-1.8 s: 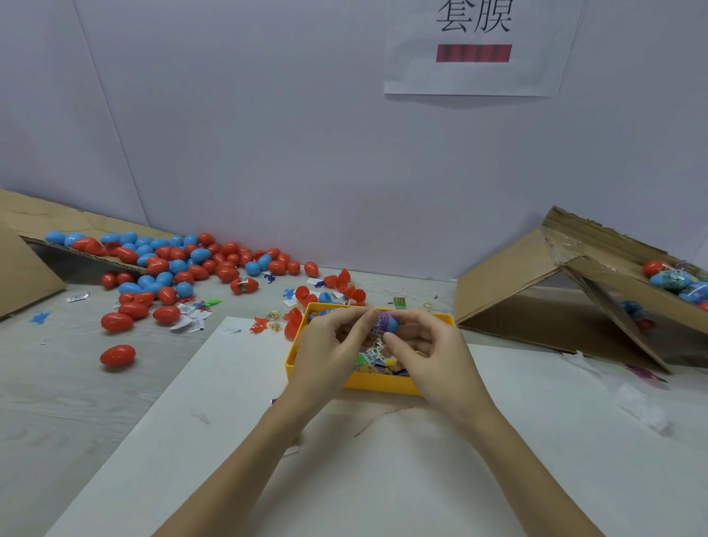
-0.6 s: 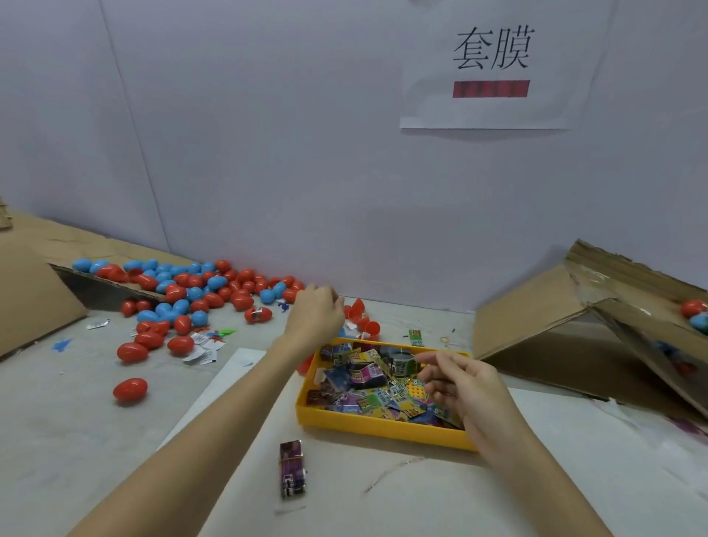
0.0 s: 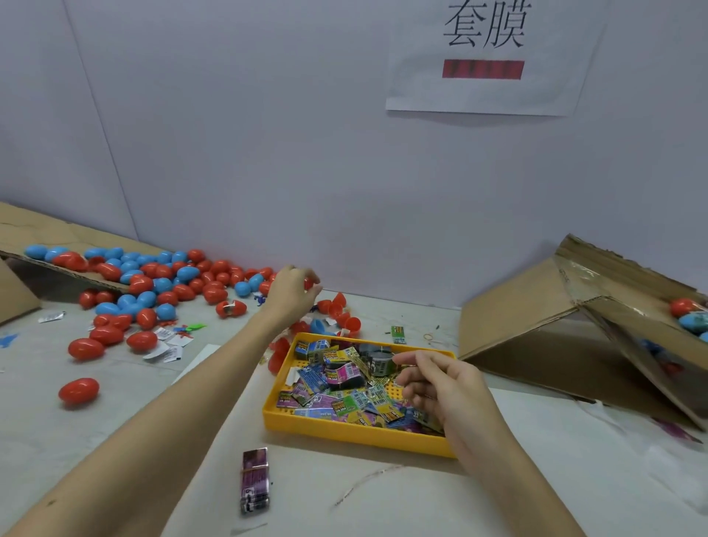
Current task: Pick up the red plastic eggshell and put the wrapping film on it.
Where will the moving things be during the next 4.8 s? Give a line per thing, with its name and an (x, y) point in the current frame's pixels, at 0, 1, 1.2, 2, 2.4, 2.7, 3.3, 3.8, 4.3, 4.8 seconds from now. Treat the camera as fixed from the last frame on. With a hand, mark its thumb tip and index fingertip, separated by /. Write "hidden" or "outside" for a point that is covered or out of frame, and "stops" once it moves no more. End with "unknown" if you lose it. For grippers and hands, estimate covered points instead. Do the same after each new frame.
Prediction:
red plastic egg: (309, 283) (372, 380) (373, 378) (342, 359) (350, 365) (350, 367) (364, 380) (362, 378) (368, 373) (368, 372)
yellow printed wrapping film: hidden hidden hidden hidden hidden (383, 392) (393, 376) (381, 371) (386, 367) (386, 365)
left hand: (318, 285)/(315, 281) (387, 389)/(383, 351) (386, 395)/(381, 356) (353, 365)/(349, 337) (358, 372)/(352, 337) (357, 371)/(355, 338) (374, 378)/(373, 362) (373, 376)/(367, 362) (372, 377)/(372, 348) (371, 377)/(370, 346)
right hand: (419, 355)/(395, 363) (390, 366)/(379, 371) (391, 364)/(380, 379) (375, 401)/(387, 382) (389, 386)/(389, 390) (392, 380)/(389, 379) (400, 362)/(389, 374) (389, 373)/(381, 370) (397, 369)/(394, 353) (395, 368)/(392, 352)

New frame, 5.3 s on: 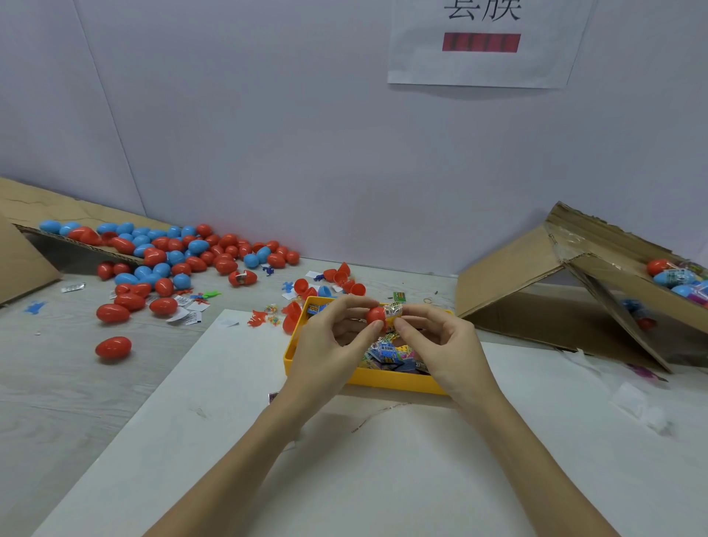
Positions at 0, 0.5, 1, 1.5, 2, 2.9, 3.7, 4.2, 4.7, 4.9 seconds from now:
red plastic egg: (377, 318) (377, 314) (378, 314) (378, 310) (385, 311) (383, 321) (378, 328) (627, 259) hidden hidden
left hand: (383, 325)/(376, 301) (382, 322)/(377, 296) (383, 319)/(378, 297) (391, 325)/(381, 289) (390, 324)/(394, 287) (384, 328)/(394, 301) (386, 345)/(387, 315) (386, 331)/(382, 320) (337, 294)/(340, 296) (312, 261)/(310, 261)
right hand: (399, 321)/(398, 306) (400, 316)/(396, 303) (403, 309)/(402, 299) (397, 311)/(389, 306) (394, 306)/(377, 307) (392, 309)/(378, 316) (374, 331)/(378, 315) (540, 237)/(514, 236) (419, 319)/(405, 321) (419, 319)/(404, 323)

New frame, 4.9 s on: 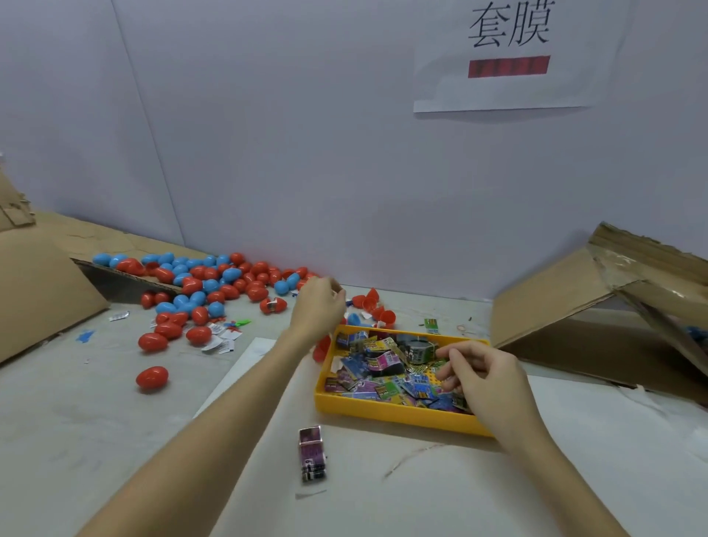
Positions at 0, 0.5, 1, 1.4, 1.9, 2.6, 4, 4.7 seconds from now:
red plastic egg: (303, 286) (341, 309) (388, 338) (400, 355) (401, 359) (396, 352) (407, 363) (410, 352)
blue printed wrapping film: hidden hidden hidden (435, 377) (442, 363) (441, 358) (425, 360) (424, 349)
left hand: (341, 289)/(339, 289) (313, 287)/(312, 281) (403, 347)/(389, 319) (405, 362)/(406, 337) (403, 358)/(405, 343) (405, 357)/(407, 337) (418, 375)/(413, 348) (410, 357)/(410, 337)
right hand: (454, 352)/(439, 356) (454, 351)/(440, 357) (415, 376)/(425, 372) (422, 382)/(429, 366) (432, 362)/(426, 364) (433, 361)/(435, 360) (423, 365)/(422, 352) (430, 346)/(430, 333)

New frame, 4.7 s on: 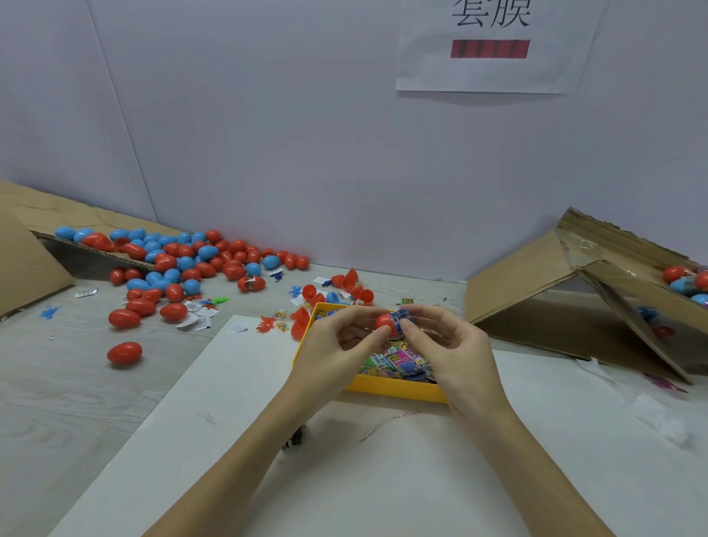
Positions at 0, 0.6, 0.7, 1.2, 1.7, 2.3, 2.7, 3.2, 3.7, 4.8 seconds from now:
red plastic egg: (386, 324) (386, 324) (386, 321) (390, 315) (390, 320) (395, 321) (406, 318) (397, 318) (398, 314) (383, 329)
blue printed wrapping film: (399, 322) (398, 323) (400, 320) (399, 327) (397, 331) (403, 326) (406, 318) (396, 318) (402, 319) (383, 330)
left hand: (386, 330)/(386, 311) (395, 341)/(389, 300) (395, 339)/(388, 293) (388, 325)/(398, 292) (387, 325)/(397, 300) (389, 322)/(398, 301) (388, 317)/(390, 306) (384, 318)/(388, 297) (386, 318)/(384, 309) (371, 330)/(373, 332)
right hand: (405, 320)/(406, 307) (398, 325)/(399, 311) (403, 321)/(400, 311) (401, 313)/(380, 314) (395, 314)/(376, 316) (405, 308)/(375, 310) (395, 325)/(404, 304) (390, 331)/(396, 299) (392, 325)/(392, 299) (386, 346)/(385, 308)

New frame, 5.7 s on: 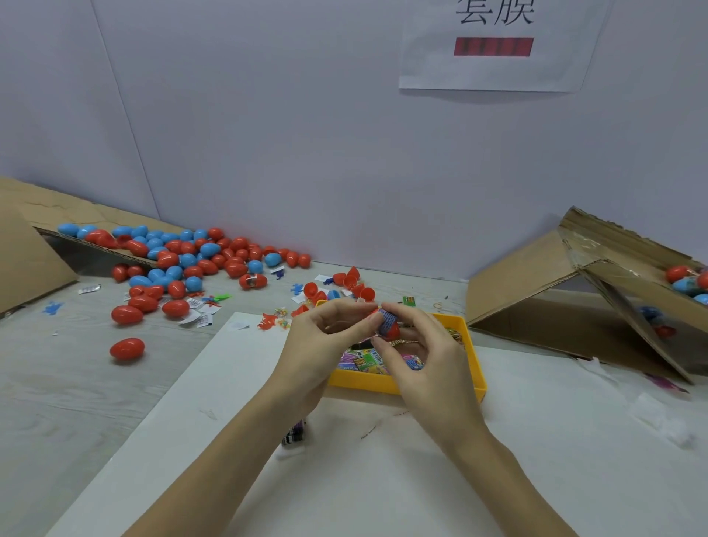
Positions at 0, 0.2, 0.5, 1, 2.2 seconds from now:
red plastic egg: (387, 326) (390, 325) (398, 323) (395, 326) (604, 215)
blue printed wrapping film: (386, 322) (388, 324) (391, 318) (394, 328) (598, 221)
left hand: (379, 314)/(379, 304) (380, 313)/(382, 305) (383, 308)/(384, 293) (391, 320)/(397, 303) (368, 317)/(373, 317)
right hand: (374, 339)/(383, 302) (376, 339)/(387, 303) (385, 328)/(392, 298) (410, 317)/(402, 320) (595, 230)/(573, 218)

